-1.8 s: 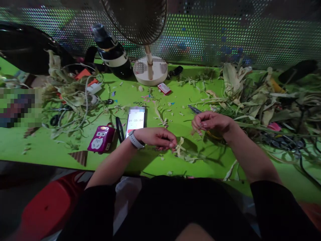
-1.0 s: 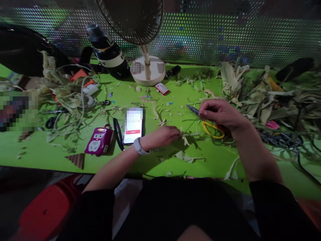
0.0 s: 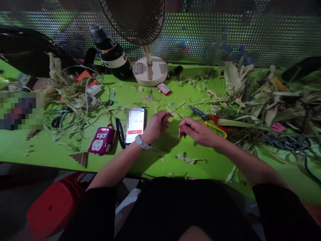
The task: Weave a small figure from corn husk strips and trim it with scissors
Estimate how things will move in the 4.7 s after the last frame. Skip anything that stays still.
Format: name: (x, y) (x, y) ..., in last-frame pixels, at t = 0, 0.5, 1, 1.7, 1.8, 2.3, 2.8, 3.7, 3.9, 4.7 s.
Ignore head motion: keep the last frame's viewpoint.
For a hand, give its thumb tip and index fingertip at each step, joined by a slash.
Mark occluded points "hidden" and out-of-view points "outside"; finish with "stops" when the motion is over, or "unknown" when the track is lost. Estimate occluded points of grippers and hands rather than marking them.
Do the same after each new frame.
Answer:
small woven corn husk figure: (173, 116) (191, 142) (167, 106) (178, 117) (178, 117) (177, 118) (185, 127) (176, 115) (179, 119) (179, 121)
left hand: (169, 116)/(169, 121) (181, 142)/(188, 141) (167, 109)/(169, 112) (174, 118)/(175, 121) (174, 119)/(175, 123) (172, 120)/(175, 122) (176, 129)/(183, 125) (176, 117)/(175, 120) (179, 121)/(178, 123) (176, 124)/(178, 126)
right hand: (179, 126)/(181, 132) (192, 114)/(192, 122) (186, 122)/(189, 126) (176, 124)/(181, 125) (178, 126)/(186, 130) (178, 128)/(181, 130) (187, 119)/(191, 121) (179, 123)/(183, 127) (179, 127)/(186, 130) (178, 129)/(186, 132)

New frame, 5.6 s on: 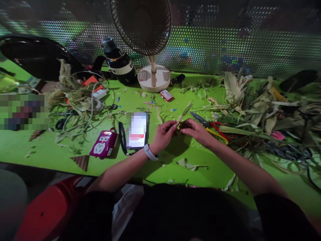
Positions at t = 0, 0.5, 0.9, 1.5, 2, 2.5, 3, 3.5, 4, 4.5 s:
left hand: (180, 125)/(181, 126) (178, 125)/(177, 125) (178, 125)/(177, 123) (178, 126)/(178, 123) (179, 127)/(181, 124) (180, 127)/(180, 126) (179, 126)/(179, 124) (179, 126)/(178, 125) (183, 132)/(180, 125) (180, 129)/(178, 123)
right hand: (181, 130)/(179, 127) (184, 126)/(185, 128) (180, 125)/(185, 124) (179, 130)/(181, 128) (180, 130)/(180, 129) (179, 132)/(180, 132) (182, 132)/(181, 133) (181, 134)/(181, 133) (182, 135)/(181, 134) (181, 136)/(181, 136)

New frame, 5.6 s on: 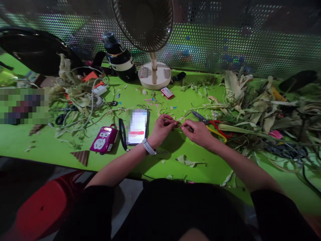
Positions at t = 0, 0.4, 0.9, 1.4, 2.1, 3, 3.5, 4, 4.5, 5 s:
small woven corn husk figure: (180, 123) (186, 132) (183, 120) (179, 119) (180, 121) (184, 127) (186, 127) (187, 133) (188, 134) (190, 131)
left hand: (179, 122)/(172, 119) (184, 139)/(183, 135) (179, 124)/(174, 116) (177, 121)/(175, 115) (179, 124)/(176, 119) (184, 131)/(181, 122) (185, 133)/(185, 123) (184, 136)/(186, 134) (184, 137)/(186, 139) (187, 140)/(187, 143)
right hand: (182, 128)/(182, 130) (189, 133)/(188, 134) (183, 126)/(185, 128) (184, 127)/(180, 127) (184, 127)/(184, 130) (185, 122)/(186, 125) (186, 124)/(188, 128) (188, 130)/(188, 133) (186, 131)/(190, 133) (191, 128)/(190, 123)

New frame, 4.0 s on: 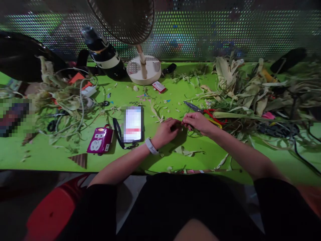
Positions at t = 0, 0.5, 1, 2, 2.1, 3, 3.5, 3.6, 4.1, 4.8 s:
left hand: (180, 128)/(182, 126) (179, 130)/(182, 131) (183, 132)/(184, 134) (184, 125)/(179, 121) (184, 125)/(179, 122) (182, 125)/(182, 125) (181, 123)/(180, 122) stops
right hand: (182, 122)/(183, 124) (181, 123)/(185, 125) (186, 119)/(184, 115) (189, 125)/(183, 121) (189, 125)/(184, 121) (188, 129)/(186, 128) (185, 127)/(181, 124) (185, 126)/(181, 123) (182, 127)/(181, 123) (182, 123)/(184, 124)

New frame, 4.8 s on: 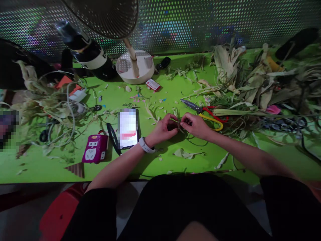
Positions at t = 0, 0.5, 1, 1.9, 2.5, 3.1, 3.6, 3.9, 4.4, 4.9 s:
left hand: (180, 130)/(178, 122) (179, 126)/(175, 124) (180, 125)/(174, 122) (178, 128)/(180, 128) (180, 128)/(182, 127) (178, 128)/(180, 127) (178, 129)/(178, 128) (178, 128)/(177, 125) (177, 127)/(180, 125) (178, 127)/(179, 125)
right hand: (180, 124)/(182, 124) (182, 120)/(184, 120) (182, 121)/(186, 115) (179, 130)/(174, 126) (177, 143)/(172, 142) (185, 125)/(179, 120) (184, 126)/(178, 120) (184, 126)/(182, 125) (184, 129)/(181, 128) (184, 129)/(183, 128)

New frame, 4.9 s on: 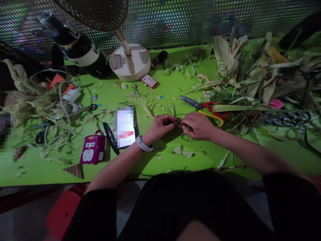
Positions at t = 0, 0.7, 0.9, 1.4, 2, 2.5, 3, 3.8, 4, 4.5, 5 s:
left hand: (177, 125)/(178, 123) (177, 126)/(173, 121) (177, 125)/(172, 122) (177, 125)/(172, 122) (175, 125)/(172, 122) (174, 127)/(176, 128) (174, 128)/(176, 130) (171, 126)/(178, 125) (172, 123)/(177, 121) (174, 119)/(171, 121) (177, 122)/(172, 126)
right hand: (183, 127)/(182, 125) (182, 126)/(182, 127) (181, 126)/(181, 128) (181, 128)/(181, 128) (181, 125)/(176, 120) (181, 122)/(176, 117) (179, 123)/(175, 122) (187, 119)/(186, 122) (186, 120)/(185, 121) (185, 121)/(187, 122) (187, 127)/(187, 128)

